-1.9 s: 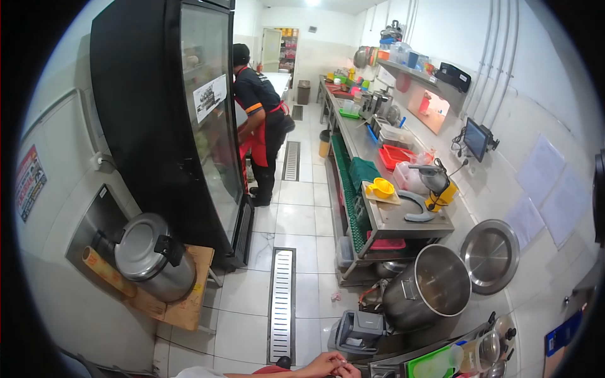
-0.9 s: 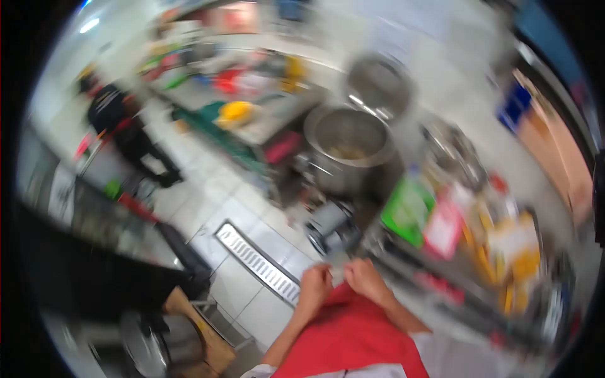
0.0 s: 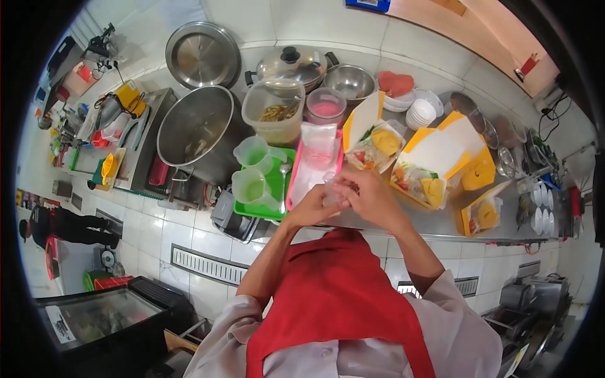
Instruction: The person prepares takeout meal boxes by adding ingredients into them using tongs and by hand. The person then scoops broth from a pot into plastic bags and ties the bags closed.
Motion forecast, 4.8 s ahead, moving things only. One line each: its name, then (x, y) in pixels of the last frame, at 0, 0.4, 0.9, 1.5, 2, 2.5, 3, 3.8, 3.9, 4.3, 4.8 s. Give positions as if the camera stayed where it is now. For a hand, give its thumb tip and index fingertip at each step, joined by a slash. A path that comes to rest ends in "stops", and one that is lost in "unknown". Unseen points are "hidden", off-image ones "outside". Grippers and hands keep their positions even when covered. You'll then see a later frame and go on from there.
small clear plastic bag: (333, 194) (341, 170) (329, 154) (312, 169) (320, 191) (318, 190) (319, 198) (318, 203) stops
left hand: (345, 205)/(346, 198) (347, 180)/(349, 175) (326, 166)/(329, 160) (309, 161)/(316, 163) (316, 181)/(316, 175) (318, 191)/(316, 192) (314, 191)/(312, 191) (313, 194)/(310, 192) (312, 196)/(308, 194) (315, 191)/(301, 181) (307, 189)/(293, 183)
right hand: (339, 188)/(340, 188) (350, 154)/(351, 155) (339, 131)/(339, 134) (328, 160)/(321, 154) (319, 177)/(319, 179) (319, 186)/(319, 182) (315, 187)/(316, 186) (312, 190)/(315, 187) (311, 192)/(314, 187) (309, 193)/(308, 189) (316, 186)/(316, 187)

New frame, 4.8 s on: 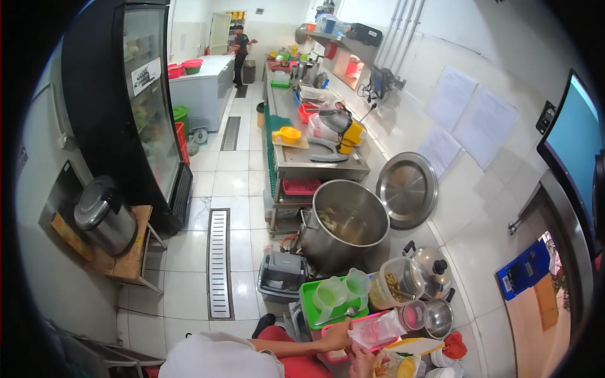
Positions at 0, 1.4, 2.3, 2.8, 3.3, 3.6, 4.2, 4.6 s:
small clear plastic bag: (341, 352) (342, 349) (340, 349) (341, 349) (347, 348) (345, 350) (356, 350) (365, 348)
left hand: (350, 339)/(350, 328) (352, 344)/(351, 330) (347, 339)/(348, 329) (347, 342)/(346, 340) (349, 343)/(346, 340) (350, 345)/(347, 341) (353, 348)/(349, 345) (360, 348)/(362, 343)

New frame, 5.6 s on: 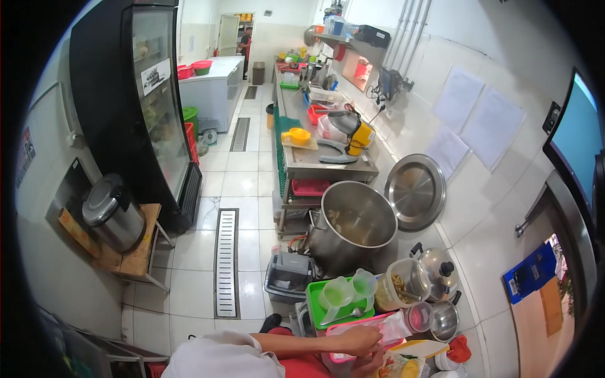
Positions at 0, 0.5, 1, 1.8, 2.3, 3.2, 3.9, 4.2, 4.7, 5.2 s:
small clear plastic bag: (377, 347) hidden hidden hidden hidden (380, 368) (419, 359) (406, 353) hidden hidden
left hand: (376, 346)/(372, 342) (379, 339)/(377, 341) (375, 345)/(372, 347) (376, 348)/(371, 349) (377, 347)/(377, 346) (385, 366)/(381, 368) (354, 342)/(350, 340) (353, 351)/(350, 349) (358, 340)/(364, 333) (378, 336)/(391, 329)
right hand: (365, 344)/(373, 343) (366, 341)/(375, 336) (369, 333)/(375, 329) (374, 331)/(378, 327) (370, 343)/(373, 338) (374, 366)/(378, 361) (421, 356)/(420, 356) (411, 351)/(411, 353) (393, 335)/(401, 329) (390, 335)/(393, 334)

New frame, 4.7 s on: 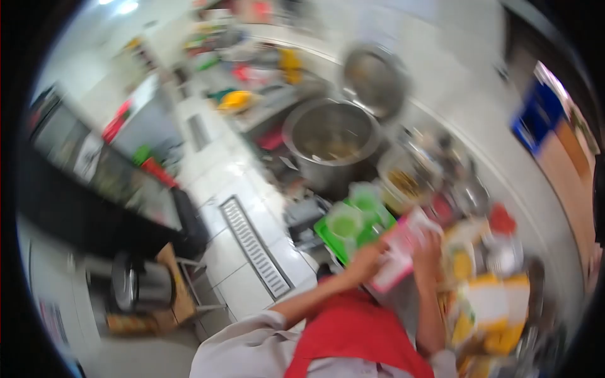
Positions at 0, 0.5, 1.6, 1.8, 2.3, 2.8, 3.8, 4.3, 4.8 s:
small clear plastic bag: hidden hidden hidden hidden (429, 239) (448, 248) (418, 322) (425, 337) (438, 367)
left hand: (384, 262)/(386, 251) (402, 248)/(411, 235) (408, 255)/(410, 240) (410, 251)/(414, 237) (415, 255)/(420, 240) (416, 253)/(419, 236) (416, 298)/(411, 304) (423, 313)/(418, 317) (434, 358)/(431, 359)
right hand: (418, 239)/(423, 229) (416, 240)/(418, 237) (422, 240)/(421, 242) (426, 240)/(427, 240) (434, 241)/(434, 240) (452, 244)/(458, 248) (435, 324)/(430, 322) (444, 351)/(439, 350) (430, 367)/(433, 370)

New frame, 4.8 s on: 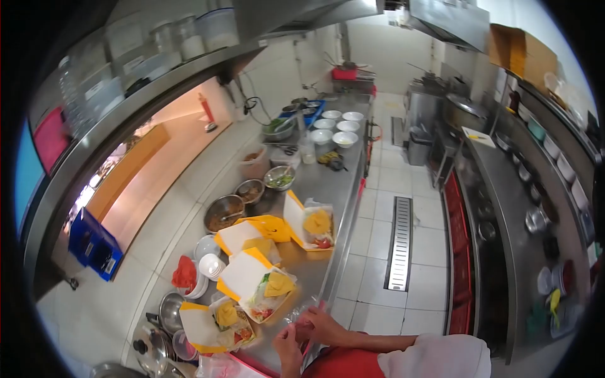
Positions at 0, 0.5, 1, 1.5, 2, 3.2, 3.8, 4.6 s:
small clear plastic bag: (301, 317) (308, 314) (309, 328) (299, 339) outside hidden hidden hidden
left hand: (294, 326)/(297, 326) (311, 328)/(310, 328) (302, 328)/(303, 326) (295, 339)/(299, 339) outside unknown
right hand: (301, 329)/(303, 323) (324, 313)/(322, 316) (314, 331)/(314, 325) (298, 330)/(298, 335) outside unknown

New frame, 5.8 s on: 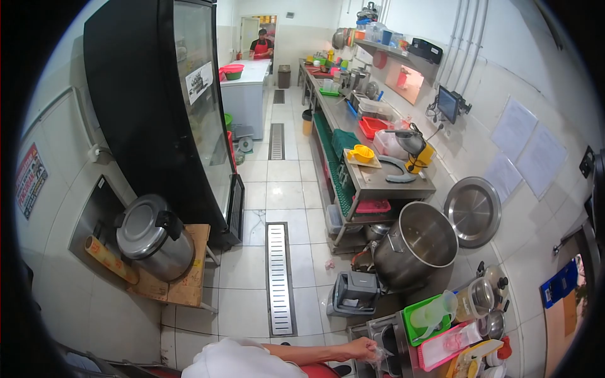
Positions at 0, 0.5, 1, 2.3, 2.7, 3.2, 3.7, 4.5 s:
small clear plastic bag: hidden hidden (292, 307) (344, 243) (424, 292) (445, 313) (446, 317) (442, 319)
translucent plastic measuring jug: (425, 317) (425, 317) (425, 317) (429, 320) (432, 321) (445, 328) stops

